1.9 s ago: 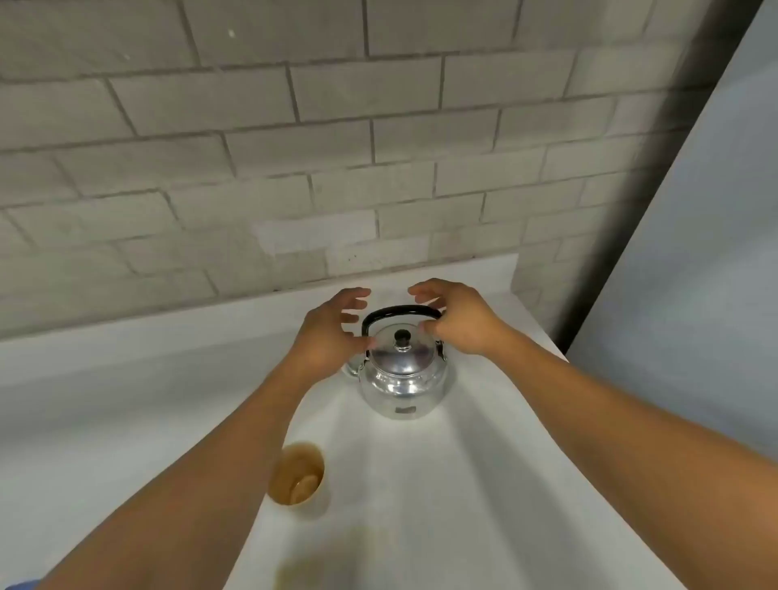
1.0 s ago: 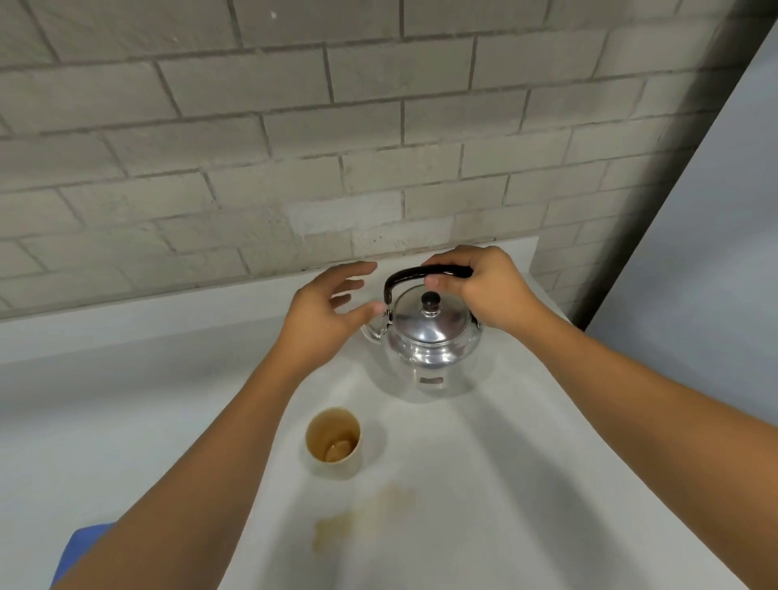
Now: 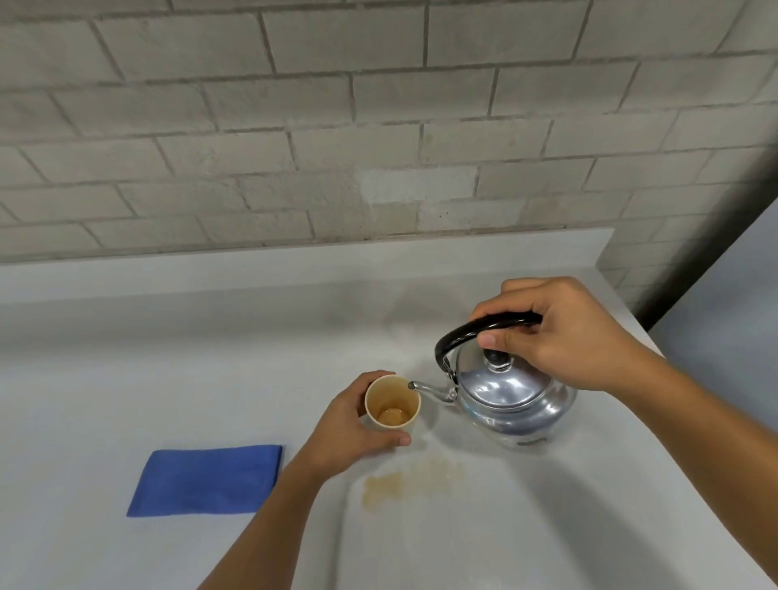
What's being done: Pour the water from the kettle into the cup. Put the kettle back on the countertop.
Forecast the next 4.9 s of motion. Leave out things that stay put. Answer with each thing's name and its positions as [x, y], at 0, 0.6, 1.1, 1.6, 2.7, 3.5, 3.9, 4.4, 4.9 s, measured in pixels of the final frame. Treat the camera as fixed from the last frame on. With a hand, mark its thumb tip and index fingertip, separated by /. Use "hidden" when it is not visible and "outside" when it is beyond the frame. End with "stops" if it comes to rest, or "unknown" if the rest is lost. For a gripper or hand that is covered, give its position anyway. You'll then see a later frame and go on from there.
silver kettle with black handle: [508, 387] [529, 378] [530, 377] [531, 368] [533, 379] [518, 372] [510, 335] [498, 322] [485, 331]
left hand: [413, 440]/[395, 376] [414, 436]/[393, 373] [414, 437]/[392, 373] [408, 437]/[390, 377] [409, 436]/[389, 375] [399, 429]/[380, 341] [466, 295]/[467, 261] [467, 281]/[473, 261] [460, 296]/[468, 283]
right hand: [480, 342]/[470, 328] [471, 337]/[461, 331] [465, 339]/[456, 333] [458, 330]/[451, 323] [466, 338]/[458, 332] [508, 312]/[508, 300] [508, 270]/[518, 263] [509, 264]/[507, 254] [505, 281]/[494, 274]

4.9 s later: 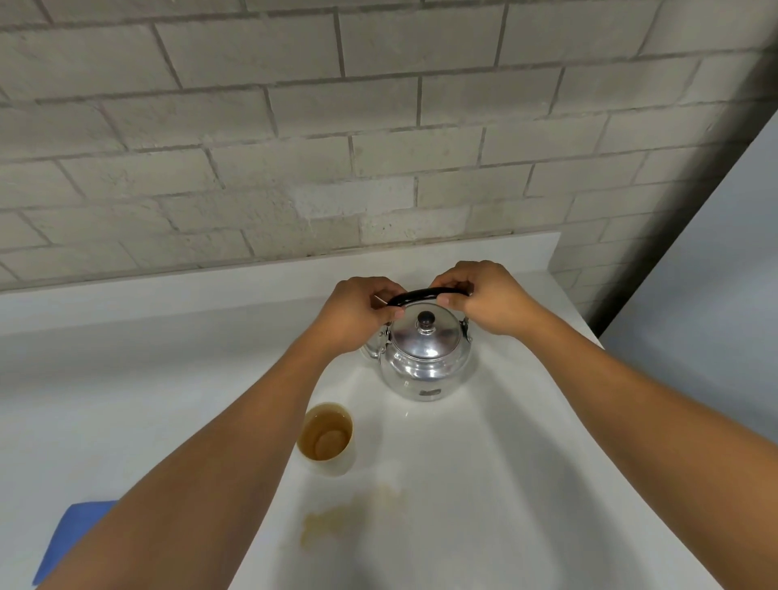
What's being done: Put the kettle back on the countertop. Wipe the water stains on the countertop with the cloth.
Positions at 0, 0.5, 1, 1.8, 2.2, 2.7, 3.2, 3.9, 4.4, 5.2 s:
silver kettle with black handle: [425, 349] [428, 350] [413, 366] stops
blue folded cloth: [74, 529] [74, 529] [74, 529] [121, 551] [110, 561] outside outside outside [361, 548] outside
left hand: [397, 314]/[404, 300] [397, 315]/[405, 298] [292, 371]/[303, 342] [102, 534]/[131, 492] [104, 535]/[117, 511] outside outside/[269, 588] outside/[240, 532] outside/[229, 539] outside/[210, 546]
right hand: [441, 297]/[430, 290] [443, 298]/[433, 288] [352, 352]/[344, 331] [181, 508]/[205, 467] [179, 519]/[188, 513] [264, 572]/[255, 563] [419, 563]/[393, 559] [392, 589]/[442, 537] [364, 540]/[379, 486] outside/[307, 578]

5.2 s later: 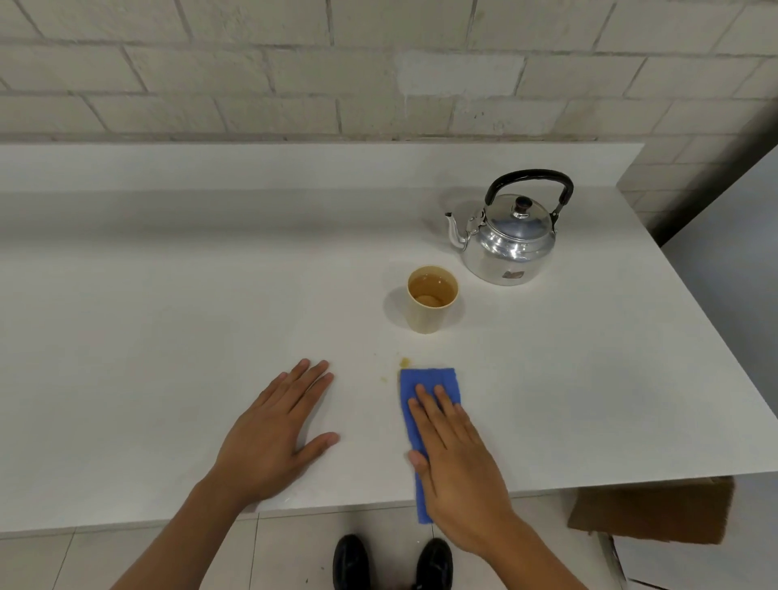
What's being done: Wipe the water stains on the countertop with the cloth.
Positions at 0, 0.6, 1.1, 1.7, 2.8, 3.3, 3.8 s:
blue folded cloth: [429, 420] [391, 399] [383, 373] [379, 372] [424, 434] [392, 397] [282, 367]
left hand: [334, 428]/[326, 371] [334, 428]/[325, 371] [336, 429]/[324, 371] [338, 431]/[319, 367] [383, 398]/[375, 379] [342, 377]/[343, 378] [222, 367]/[223, 354]
right hand: [414, 447]/[415, 399] [383, 426]/[377, 383] [374, 392]/[371, 351] [375, 401]/[368, 358] [460, 453]/[457, 423] [436, 396]/[438, 384] [334, 361]/[330, 345]

